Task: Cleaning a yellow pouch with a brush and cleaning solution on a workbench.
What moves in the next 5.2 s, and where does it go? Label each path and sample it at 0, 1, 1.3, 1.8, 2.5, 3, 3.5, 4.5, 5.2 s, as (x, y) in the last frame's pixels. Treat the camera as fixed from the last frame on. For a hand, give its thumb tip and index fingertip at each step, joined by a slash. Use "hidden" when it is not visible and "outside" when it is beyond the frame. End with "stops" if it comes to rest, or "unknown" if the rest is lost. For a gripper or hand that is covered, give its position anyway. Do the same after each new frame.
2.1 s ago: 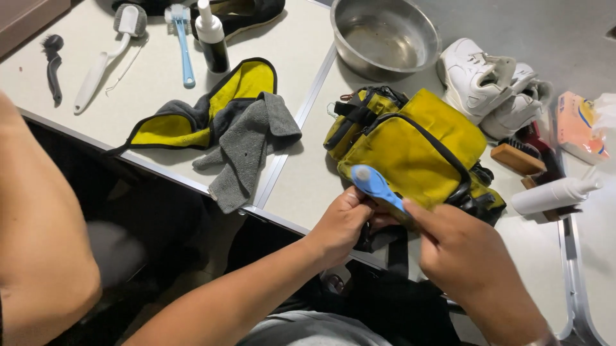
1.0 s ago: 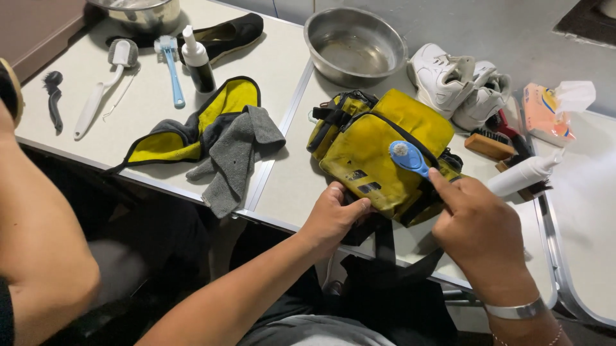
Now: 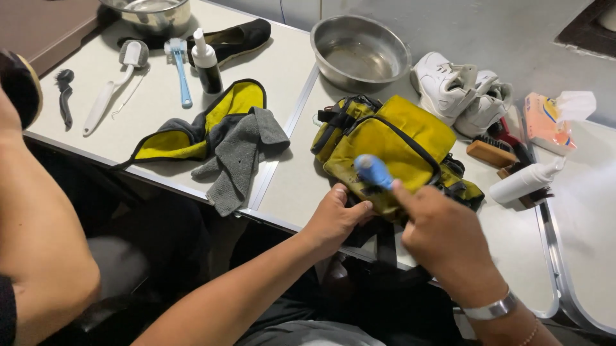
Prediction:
yellow pouch with black straps: (393, 157) (392, 155) (382, 158) (388, 155) (387, 154) (396, 152) (398, 155) (434, 160) (423, 157)
blue long-handled brush with white bristles: (389, 185) (354, 187) (417, 120) (395, 148) (378, 165) (376, 173) (428, 173) (519, 177) (477, 199)
left hand: (372, 200)/(367, 192) (373, 203)/(372, 192) (373, 203)/(368, 190) (374, 201)/(370, 189) (374, 203)/(369, 189) (374, 195)/(369, 196) (393, 199)/(369, 185) (435, 211)/(409, 210) (445, 216)/(415, 214)
right hand: (418, 221)/(395, 190) (383, 209)/(360, 190) (447, 150)/(425, 122) (421, 187)/(401, 148) (410, 190)/(382, 164) (411, 194)/(379, 167) (443, 188)/(431, 161) (516, 191)/(520, 173) (508, 224)/(480, 193)

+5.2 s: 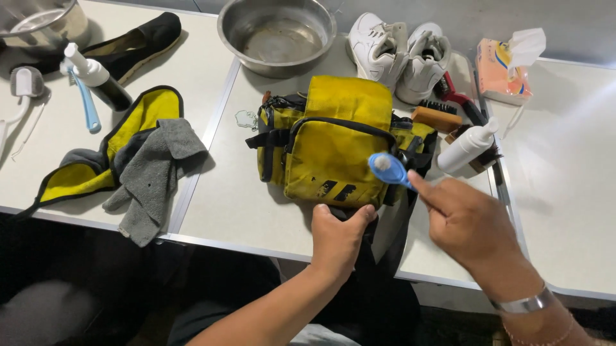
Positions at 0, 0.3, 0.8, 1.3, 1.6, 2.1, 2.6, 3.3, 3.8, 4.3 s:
yellow pouch with black straps: (342, 144) (339, 145) (342, 145) (343, 146) (343, 145) (344, 145) (343, 143) (342, 147) (355, 155) (358, 163)
blue long-handled brush with white bristles: (406, 181) (417, 164) (406, 205) (407, 215) (400, 208) (405, 194) (405, 167) (434, 183) (438, 180) (459, 201)
left hand: (371, 205)/(345, 207) (366, 206)/(343, 206) (366, 208)/(341, 206) (368, 210)/(341, 215) (372, 208)/(342, 211) (369, 209)/(345, 207) (369, 207)/(343, 205) (305, 176)/(282, 152) (329, 164)/(310, 141) (405, 155)/(375, 146)
right hand: (441, 203)/(407, 174) (457, 184)/(420, 158) (453, 229)/(406, 197) (459, 238)/(408, 208) (448, 226)/(400, 199) (454, 222)/(407, 187) (451, 196)/(407, 160) (445, 201)/(439, 188) (445, 194)/(440, 189) (466, 209)/(457, 210)

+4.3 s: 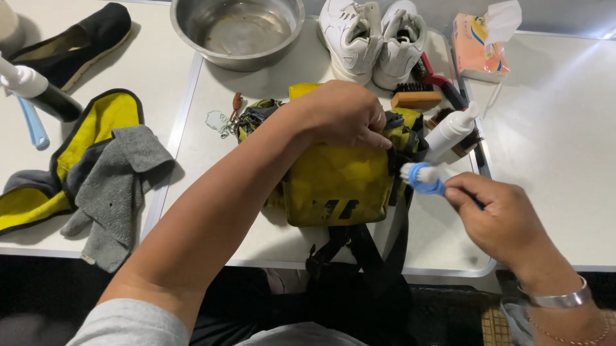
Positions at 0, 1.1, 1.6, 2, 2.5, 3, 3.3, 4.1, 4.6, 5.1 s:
blue long-handled brush with white bristles: (443, 189) (402, 204) (406, 175) (402, 172) (381, 204) (377, 185) (362, 206) (359, 186) (462, 192) (455, 209)
left hand: (385, 147)/(353, 139) (389, 134)/(350, 134) (389, 134)/(351, 134) (388, 137)/(350, 136) (387, 139)/(350, 141) (389, 141)/(351, 142) (380, 137)/(373, 146) (386, 138)/(351, 136) (352, 143)/(351, 138) (336, 136)/(338, 132)
right hand: (450, 197)/(441, 199) (420, 209)/(418, 213) (421, 179)/(423, 183) (414, 174)/(418, 182) (400, 208)/(412, 221) (392, 189)/(399, 198) (380, 199)/(388, 214) (380, 188)/(388, 202) (465, 207)/(463, 199) (466, 214)/(464, 211)

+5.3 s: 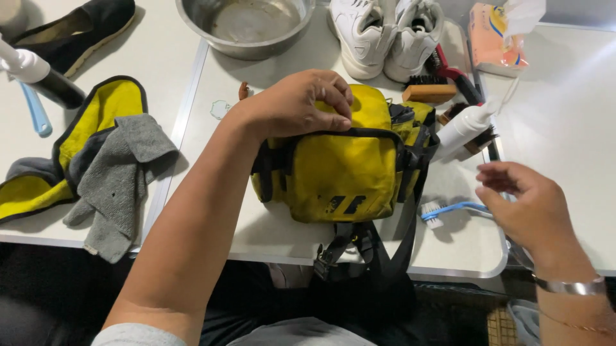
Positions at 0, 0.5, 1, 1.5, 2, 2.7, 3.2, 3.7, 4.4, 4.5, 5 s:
blue long-handled brush with white bristles: (478, 208) (478, 208) (478, 208) (478, 208) (478, 208) (478, 208) (472, 191) (390, 198) (393, 198) (412, 183) (397, 199)
white foam pump bottle: (463, 129) (473, 125) (412, 185) (383, 189) (460, 174) (488, 149) stops
left hand: (349, 125)/(349, 125) (348, 137)/(346, 131) (347, 129)/(338, 134) (348, 130)/(338, 134) (346, 131)/(338, 135) (347, 129)/(337, 135) (347, 130)/(338, 138) (349, 129)/(339, 136) (348, 130)/(336, 132) stops
right hand: (479, 192)/(478, 172) (459, 131)/(498, 114) (398, 202)/(413, 142) (368, 202)/(369, 159) (444, 176)/(501, 104) (524, 197)/(531, 171) (475, 206)/(477, 182) (400, 207)/(414, 223) (411, 210)/(415, 224) (431, 197)/(428, 200) (403, 210)/(411, 221)

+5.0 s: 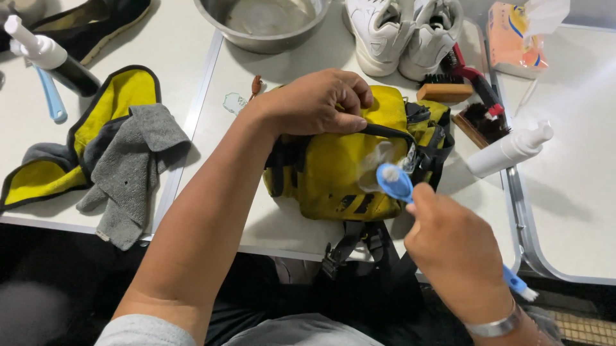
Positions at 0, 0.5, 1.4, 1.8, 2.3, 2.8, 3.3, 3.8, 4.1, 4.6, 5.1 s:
blue long-handled brush with white bristles: (411, 199) (420, 184) (366, 184) (424, 182) (446, 179) (440, 173) (400, 175) (419, 165) (435, 187) (433, 160) (400, 171)
left hand: (363, 125)/(348, 133) (364, 125)/(353, 134) (364, 124)/(352, 136) (364, 122)/(350, 137) (373, 125)/(359, 135) (375, 125)/(352, 139) (374, 127)/(356, 142) (373, 128)/(352, 142) (375, 131)/(347, 146) (374, 131)/(352, 144) (374, 126)/(367, 137)
right hand: (415, 210)/(422, 222) (428, 198)/(432, 211) (371, 193)/(381, 204) (419, 192)/(430, 207) (451, 196)/(451, 199) (436, 189)/(440, 198) (397, 188)/(404, 199) (411, 184)/(421, 193) (446, 220)/(439, 222) (432, 185)/(433, 192) (399, 190)/(395, 198)

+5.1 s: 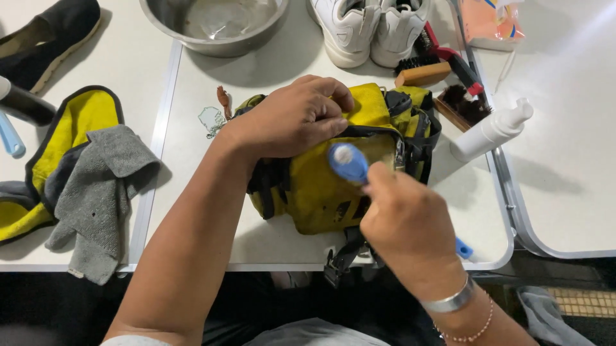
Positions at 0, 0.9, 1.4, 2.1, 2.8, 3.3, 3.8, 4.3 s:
blue long-handled brush with white bristles: (365, 180) (386, 158) (414, 170) (415, 188) (421, 168) (387, 193) (413, 203) (423, 198)
left hand: (346, 124)/(342, 134) (344, 127)/(340, 140) (346, 130)/(317, 148) (345, 128)/(328, 144) (346, 127)/(337, 142) (345, 127)/(330, 139) (342, 131)/(317, 147) (345, 128)/(324, 148)
right hand: (380, 187)/(377, 196) (411, 162)/(405, 180) (428, 181)/(426, 192) (437, 201)/(429, 212) (443, 188)/(436, 187) (402, 200)/(393, 205) (438, 219)/(426, 223) (432, 207)/(431, 218)

